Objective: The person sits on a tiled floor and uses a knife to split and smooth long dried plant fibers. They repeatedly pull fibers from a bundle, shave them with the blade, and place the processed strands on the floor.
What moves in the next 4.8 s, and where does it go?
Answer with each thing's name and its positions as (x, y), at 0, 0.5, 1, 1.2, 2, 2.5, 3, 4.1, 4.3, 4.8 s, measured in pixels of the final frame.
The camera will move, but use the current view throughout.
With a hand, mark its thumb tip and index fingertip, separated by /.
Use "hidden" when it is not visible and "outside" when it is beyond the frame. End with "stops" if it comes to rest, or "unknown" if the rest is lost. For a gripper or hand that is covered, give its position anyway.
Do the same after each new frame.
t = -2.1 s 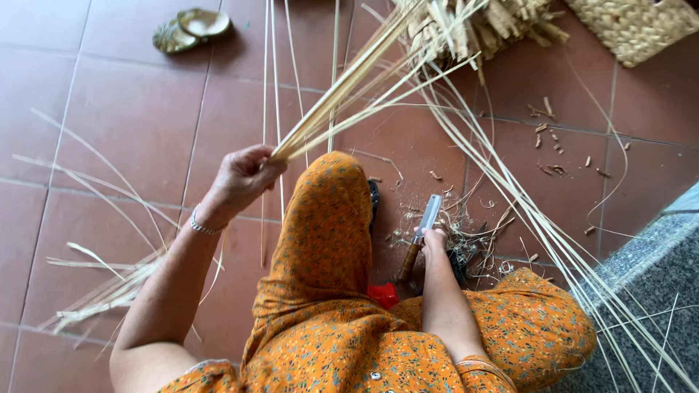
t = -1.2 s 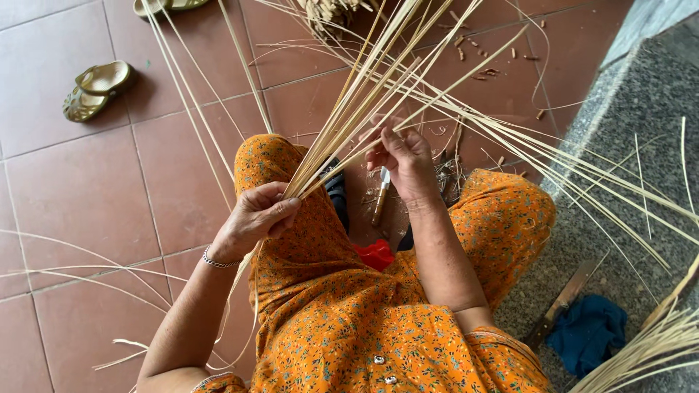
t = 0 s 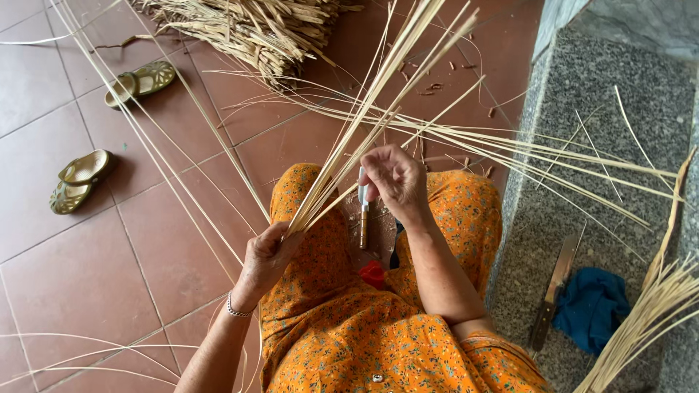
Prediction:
bundle of long pale fiber strips: (299, 222) (303, 226) (290, 172) (311, 156) (353, 105) (343, 105) (354, 128) (353, 123) (353, 125) (340, 109)
left hand: (299, 237)/(301, 231) (297, 244)/(303, 241) (288, 185)/(296, 179) (299, 172)/(305, 173) (370, 103)/(379, 90) (356, 107)/(355, 114) (363, 134)/(369, 138) (373, 127)/(376, 116) (370, 127)/(373, 119) (361, 108)/(358, 116)
right hand: (371, 157)/(365, 164) (453, 86)/(444, 90) (397, 132)/(396, 87) (415, 86)/(415, 35) (423, 66)/(412, 61) (567, 22)/(540, 12) (524, 42)/(459, 27) (455, 69)/(453, 65) (494, 44)/(476, 37) (482, 43)/(466, 44)

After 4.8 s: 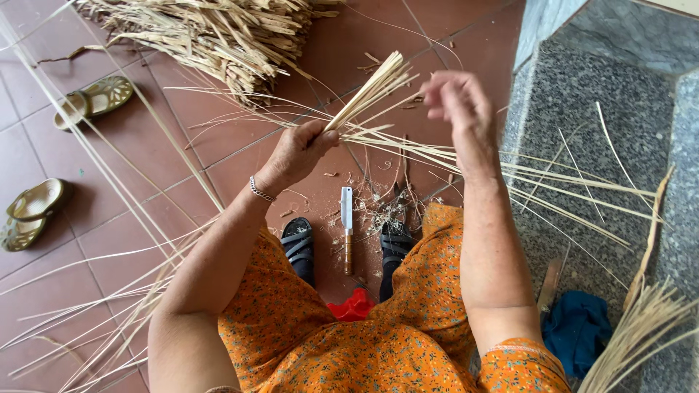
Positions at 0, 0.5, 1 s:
left hand: (337, 138)/(335, 144) (339, 140)/(333, 153) (331, 121)/(334, 120)
right hand: (450, 82)/(437, 80) (414, 103)/(415, 104) (404, 115)/(407, 82)

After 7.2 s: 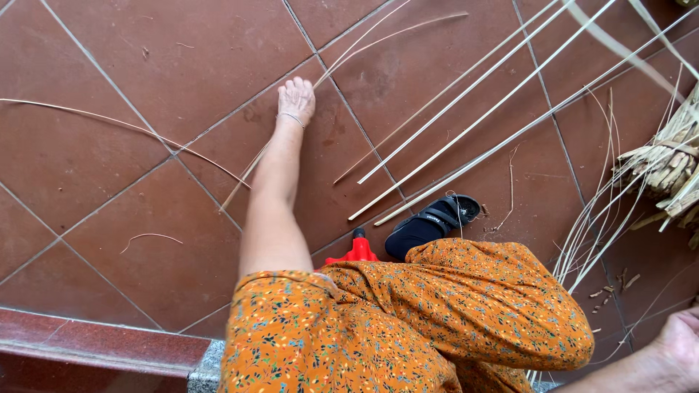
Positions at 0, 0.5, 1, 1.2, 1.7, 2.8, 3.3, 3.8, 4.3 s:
small bunch of thin fiber strips: (306, 93) (184, 135) (211, 147) (226, 112) (355, 54) (411, 100) (421, 112) (449, 131) hidden
left hand: (307, 86)/(305, 81) (183, 111)/(179, 123) (228, 144)/(225, 145) (236, 107)/(236, 109) (364, 54)/(377, 46) (437, 115)/(450, 108) (470, 145)/(477, 144) (494, 141)/(507, 141) (514, 163)/(524, 161)

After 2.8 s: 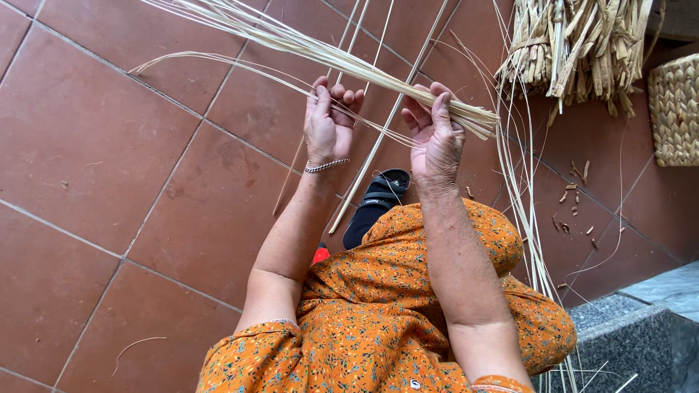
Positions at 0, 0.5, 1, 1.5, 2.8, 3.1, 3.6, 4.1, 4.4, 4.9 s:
bundle of long pale fiber strips: (306, 46) (327, 46) (333, 71) (325, 89) (258, 45) (264, 77) (305, 88) (241, 26) (220, 34) (262, 43)
small bunch of thin fiber strips: (289, 82) (300, 88) (316, 90) hidden hidden hidden hidden hidden hidden hidden
left hand: (316, 87)/(324, 78) (352, 102)/(360, 100) (356, 87)/(367, 83) (377, 97)/(389, 95) (231, 30)/(242, 52) (299, 106)/(316, 124) (374, 113)/(375, 104) (337, 92)/(335, 90) (324, 97)/(322, 95) (328, 76)/(333, 63)
right hand: (446, 98)/(435, 88) (458, 99)/(449, 90) (438, 105)/(433, 95) (428, 107)/(423, 101) (442, 101)/(434, 102) (425, 100)/(421, 100) (415, 103)/(406, 107) (452, 128)/(452, 115) (594, 189)/(584, 188) (466, 244)/(491, 236)

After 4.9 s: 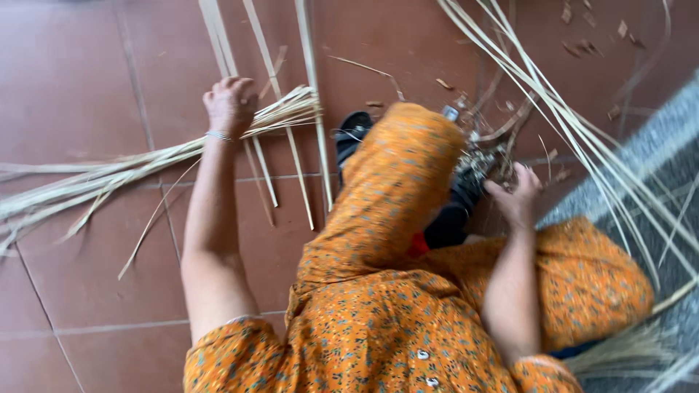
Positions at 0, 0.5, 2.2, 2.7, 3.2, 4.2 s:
wooden-handled knife with a square-tipped blade: (450, 114) (450, 114) (489, 145) (593, 120) outside outside
left hand: (256, 96)/(252, 80) (486, 12)/(495, 1) outside unknown
right hand: (492, 184)/(518, 163) (433, 161)/(438, 160) (518, 124)/(503, 114) (615, 106)/(596, 90) outside outside

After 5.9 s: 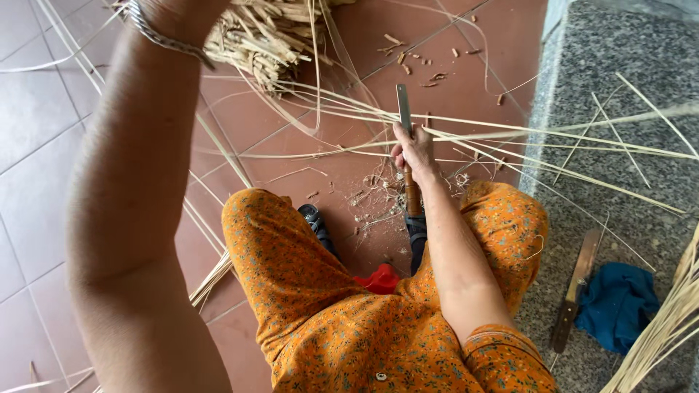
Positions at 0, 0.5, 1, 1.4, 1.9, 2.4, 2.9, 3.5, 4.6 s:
wooden-handled knife with a square-tipped blade: (407, 147) (408, 140) (387, 106) (341, 188) (324, 205) (344, 165) (392, 139) (333, 220) (337, 215)
single long pale fiber strip: hidden hidden hidden (244, 129) (274, 180) (304, 151) (319, 131) (340, 134) (341, 139)
right hand: (397, 121)/(400, 127) (418, 112)/(383, 110) (409, 69)/(343, 47) (330, 170)/(297, 147) (310, 189)/(286, 182) (338, 154)/(316, 135) (389, 103)/(370, 82) (321, 213)/(299, 197) (325, 209)/(307, 189)

